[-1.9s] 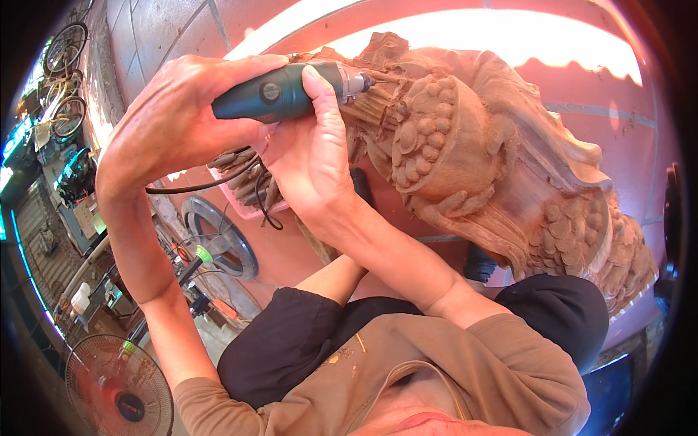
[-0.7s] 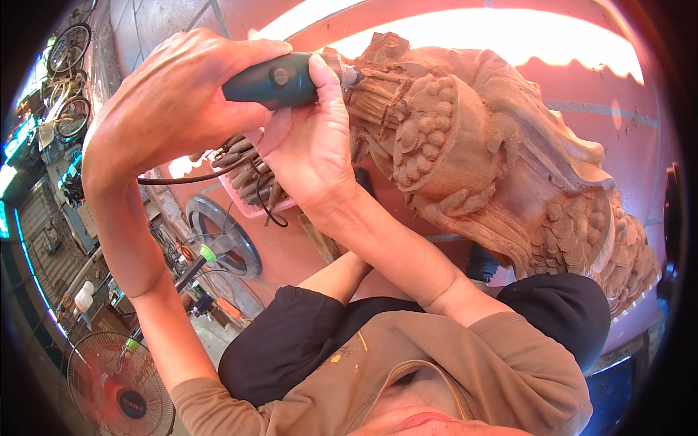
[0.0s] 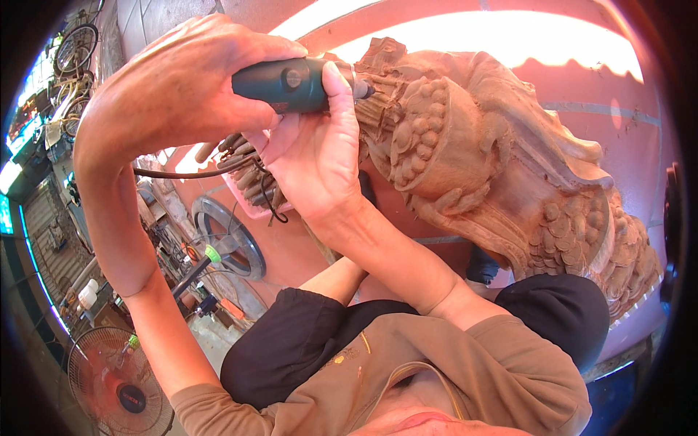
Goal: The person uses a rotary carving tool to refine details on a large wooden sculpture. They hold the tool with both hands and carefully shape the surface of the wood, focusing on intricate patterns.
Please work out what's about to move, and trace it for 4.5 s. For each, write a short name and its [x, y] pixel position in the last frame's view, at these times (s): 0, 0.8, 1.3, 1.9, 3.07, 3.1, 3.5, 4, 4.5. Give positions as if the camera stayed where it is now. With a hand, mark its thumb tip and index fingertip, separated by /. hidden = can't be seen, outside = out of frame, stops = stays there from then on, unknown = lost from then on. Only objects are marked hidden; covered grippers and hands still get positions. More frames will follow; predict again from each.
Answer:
green corded rotary carving tool: [297, 85] [296, 83] [295, 88] [295, 82] [298, 102] [298, 101] [295, 107] [292, 110] [291, 111]
left hand: [250, 112]/[297, 57] [254, 110]/[296, 58] [254, 126]/[297, 62] [253, 109]/[293, 56] [255, 139]/[290, 71] [257, 138]/[292, 70] [249, 142]/[287, 73] [242, 146]/[278, 82] [247, 149]/[280, 85]
right hand: [333, 65]/[294, 56] [329, 63]/[290, 56] [333, 68]/[292, 60] [324, 59]/[284, 55] [332, 78]/[296, 75] [334, 77]/[298, 74] [333, 82]/[287, 79] [323, 88]/[290, 86] [319, 87]/[286, 85]

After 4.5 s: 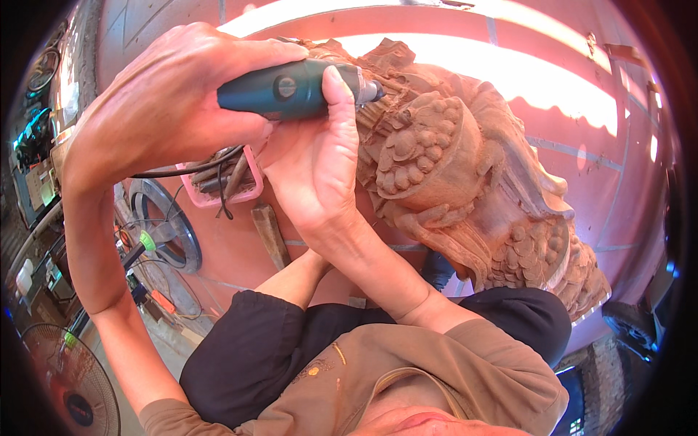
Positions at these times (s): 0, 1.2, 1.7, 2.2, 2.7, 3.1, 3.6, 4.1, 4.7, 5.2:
green corded rotary carving tool: [296, 89] [303, 84] [283, 98] [243, 154] [248, 181] [235, 176] [234, 172] [239, 158] [241, 153] [242, 145]
left hand: [233, 123]/[293, 56] [246, 121]/[302, 51] [228, 134]/[279, 61] [227, 211]/[213, 135] [249, 232]/[221, 172] [242, 230]/[207, 164] [238, 223]/[211, 164] [241, 209]/[215, 147] [242, 206]/[216, 142] [245, 199]/[221, 135]
right hand: [336, 71]/[294, 59] [346, 67]/[306, 54] [317, 76]/[277, 64] [241, 141]/[231, 128] [241, 169]/[240, 164] [228, 168]/[229, 157] [229, 160]/[229, 153] [233, 141]/[231, 136] [238, 138]/[231, 135] [240, 125]/[233, 123]

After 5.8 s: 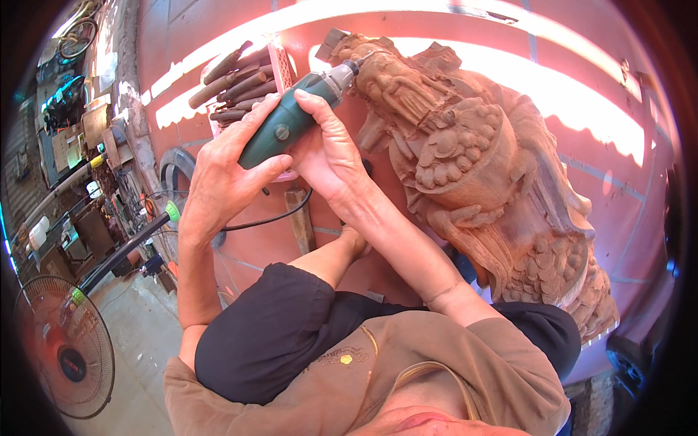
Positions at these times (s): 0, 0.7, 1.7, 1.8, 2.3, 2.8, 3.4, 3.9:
green corded rotary carving tool: [297, 114] [290, 123] [289, 145] [289, 146] [292, 152] [290, 136] [290, 125] [290, 114]
left hand: [283, 161]/[274, 93] [284, 173]/[269, 107] unknown
right hand: [302, 92]/[285, 90] [294, 103]/[277, 102] [285, 135]/[278, 129] [286, 136]/[278, 130] [289, 145]/[281, 136] [285, 125]/[274, 116] [287, 116]/[275, 107] [294, 98]/[271, 87]

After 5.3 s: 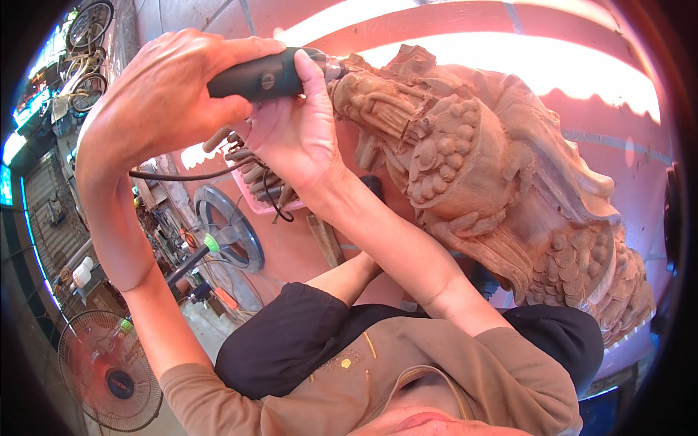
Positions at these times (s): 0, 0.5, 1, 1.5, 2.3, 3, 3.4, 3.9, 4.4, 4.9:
green corded rotary carving tool: [275, 76] [294, 60] [260, 93] [259, 146] [271, 143] [277, 132] [277, 128] [272, 142] [274, 155] [273, 144]
left hand: [222, 109]/[272, 45] [243, 83]/[294, 32] [215, 132]/[251, 62] [242, 196]/[240, 124] [255, 192]/[252, 124] [252, 180]/[257, 111] [260, 174]/[261, 104] [257, 189]/[253, 122] [260, 205]/[255, 137] [260, 189]/[255, 123]
right hand: [306, 47]/[265, 47] [329, 36]/[282, 33] [279, 63]/[245, 71] [263, 130]/[240, 130] [274, 129]/[252, 128] [281, 114]/[260, 105] [285, 108]/[264, 97] [277, 125]/[252, 123] [275, 138]/[253, 138] [277, 128]/[255, 125]

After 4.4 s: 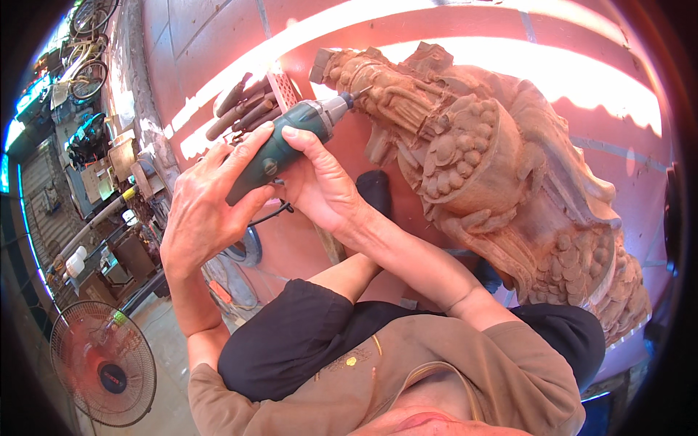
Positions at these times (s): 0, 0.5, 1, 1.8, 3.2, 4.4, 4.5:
green corded rotary carving tool: [286, 144] [286, 132] [289, 128] [283, 141] [285, 131] [256, 247] [257, 248]
left hand: [268, 195]/[268, 124] [269, 178]/[268, 109] [270, 176]/[271, 107] [268, 188]/[265, 120] [267, 179]/[267, 108] [277, 282]/[236, 237] [277, 282]/[237, 237]
right hand: [289, 126]/[263, 125] [291, 115]/[266, 113] [294, 110]/[271, 109] [287, 125]/[264, 126] [290, 113]/[264, 109] [239, 262]/[240, 237] [242, 263]/[241, 238]

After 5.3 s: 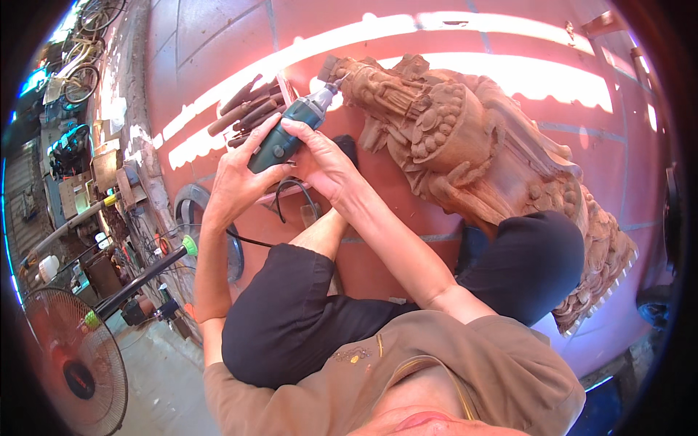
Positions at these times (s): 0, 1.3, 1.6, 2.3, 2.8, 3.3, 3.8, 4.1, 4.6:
green corded rotary carving tool: [291, 129] [311, 94] [310, 92] [311, 89] [305, 105] [309, 100] [316, 95] stops
left hand: [288, 169]/[275, 113] [288, 127]/[307, 73] [287, 125]/[308, 71] [285, 120]/[310, 66] [277, 140]/[299, 82] [282, 134]/[305, 76] [290, 127]/[313, 71] [292, 126]/[316, 71] [290, 133]/[312, 75]
right hand: [285, 121]/[277, 116] [320, 78]/[300, 69] [321, 77]/[300, 69] [322, 73]/[299, 65] [311, 89]/[292, 82] [314, 85]/[299, 73] [321, 82]/[301, 69] stops

